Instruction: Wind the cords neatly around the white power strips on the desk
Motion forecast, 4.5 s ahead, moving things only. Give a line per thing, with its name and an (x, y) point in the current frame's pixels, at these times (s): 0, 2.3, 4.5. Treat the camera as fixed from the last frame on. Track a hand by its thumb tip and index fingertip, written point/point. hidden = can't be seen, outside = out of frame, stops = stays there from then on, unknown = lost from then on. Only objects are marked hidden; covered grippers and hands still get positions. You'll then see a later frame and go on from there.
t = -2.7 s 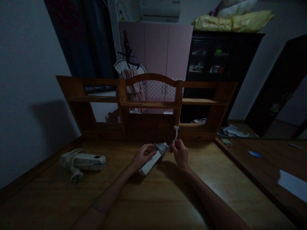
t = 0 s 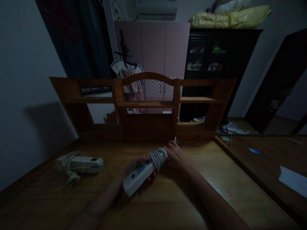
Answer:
white power strip with blue sockets and cord: (143, 171) (142, 162) (146, 169)
left hand: (150, 157)/(158, 161) (147, 153)/(150, 153) (153, 160)/(156, 164)
right hand: (165, 159)/(162, 152) (161, 155)/(154, 146) (198, 137)/(199, 135)

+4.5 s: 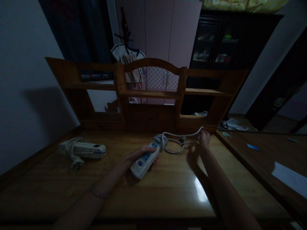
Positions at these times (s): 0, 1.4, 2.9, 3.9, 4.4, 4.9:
white power strip with blue sockets and cord: (148, 157) (142, 150) (144, 150) (147, 161) stops
right hand: (200, 129)/(202, 128) (166, 140)/(165, 138) (199, 127)/(196, 132) (165, 147)/(160, 142) (167, 141)/(164, 140) (168, 139)/(165, 139)

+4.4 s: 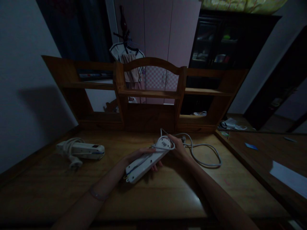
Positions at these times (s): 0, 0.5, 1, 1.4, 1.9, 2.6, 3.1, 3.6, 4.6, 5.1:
white power strip with blue sockets and cord: (148, 160) (148, 162) (147, 157) (148, 167) (149, 169) (146, 147) (149, 151) (154, 163) (147, 176) (147, 185)
right hand: (167, 141)/(164, 140) (168, 139)/(165, 139) (167, 140)/(165, 138) (175, 132)/(174, 142) (175, 133)/(175, 142) (182, 132)/(184, 141) (182, 133)/(184, 141) (178, 131)/(178, 140) (171, 133)/(168, 132) unknown

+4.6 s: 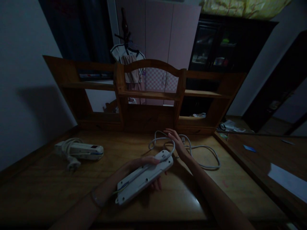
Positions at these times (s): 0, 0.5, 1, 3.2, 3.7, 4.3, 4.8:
white power strip with blue sockets and cord: (145, 177) (146, 186) (140, 165) (139, 151) (109, 144) (145, 162) (144, 177)
left hand: (159, 161)/(167, 176) (161, 170)/(166, 190) (147, 142)/(156, 157) (145, 133)/(152, 136) (119, 123)/(131, 127) (161, 135)/(171, 144) (162, 141)/(175, 160)

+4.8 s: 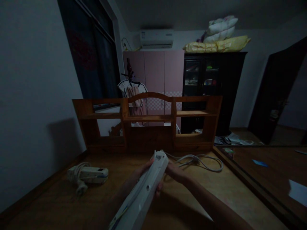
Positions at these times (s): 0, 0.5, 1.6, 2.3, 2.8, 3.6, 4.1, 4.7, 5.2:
white power strip with blue sockets and cord: (142, 192) (145, 178) (144, 159) (161, 179) (142, 160) (144, 162) (152, 169) (160, 182) (150, 167)
left hand: (155, 158)/(166, 174) (154, 157)/(158, 161) (154, 159)/(153, 149) (169, 186)/(172, 174) (146, 154)/(140, 151) (155, 161)/(150, 147) (160, 173)/(164, 158) (166, 184)/(170, 175) (160, 170)/(154, 156)
right hand: (158, 161)/(155, 168) (165, 165)/(165, 168) (163, 169)/(168, 172) (171, 170)/(171, 167) (165, 168)/(167, 171) (165, 174)/(165, 175) (166, 175)/(172, 172) (171, 173)/(174, 172) (169, 161)/(169, 168)

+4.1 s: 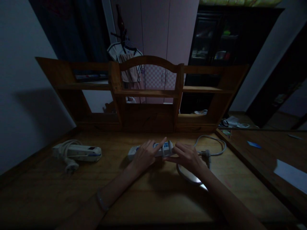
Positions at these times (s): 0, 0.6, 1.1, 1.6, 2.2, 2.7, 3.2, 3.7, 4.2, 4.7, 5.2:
white power strip with blue sockets and cord: (151, 151) (160, 164) (148, 148) (140, 144) (146, 156) (146, 152) (157, 165) (158, 161) (148, 148) (152, 150) (155, 148)
left hand: (160, 154)/(165, 139) (167, 167)/(171, 158) (161, 153)/(154, 137) (154, 142)/(144, 137) (160, 159)/(157, 147) (159, 155)/(157, 142) (171, 175)/(166, 162) (167, 172)/(167, 152) (160, 152)/(153, 133) (162, 154)/(156, 134) (150, 157)/(159, 135)
right hand: (168, 158)/(174, 155) (173, 156)/(176, 154) (171, 143)/(170, 149) (166, 156)/(164, 156) (169, 158)/(167, 158) (168, 158)/(174, 158) (171, 158)/(175, 156) (171, 149)/(169, 154) (165, 155)/(166, 146) (165, 156)/(168, 157) (171, 152)/(169, 152)

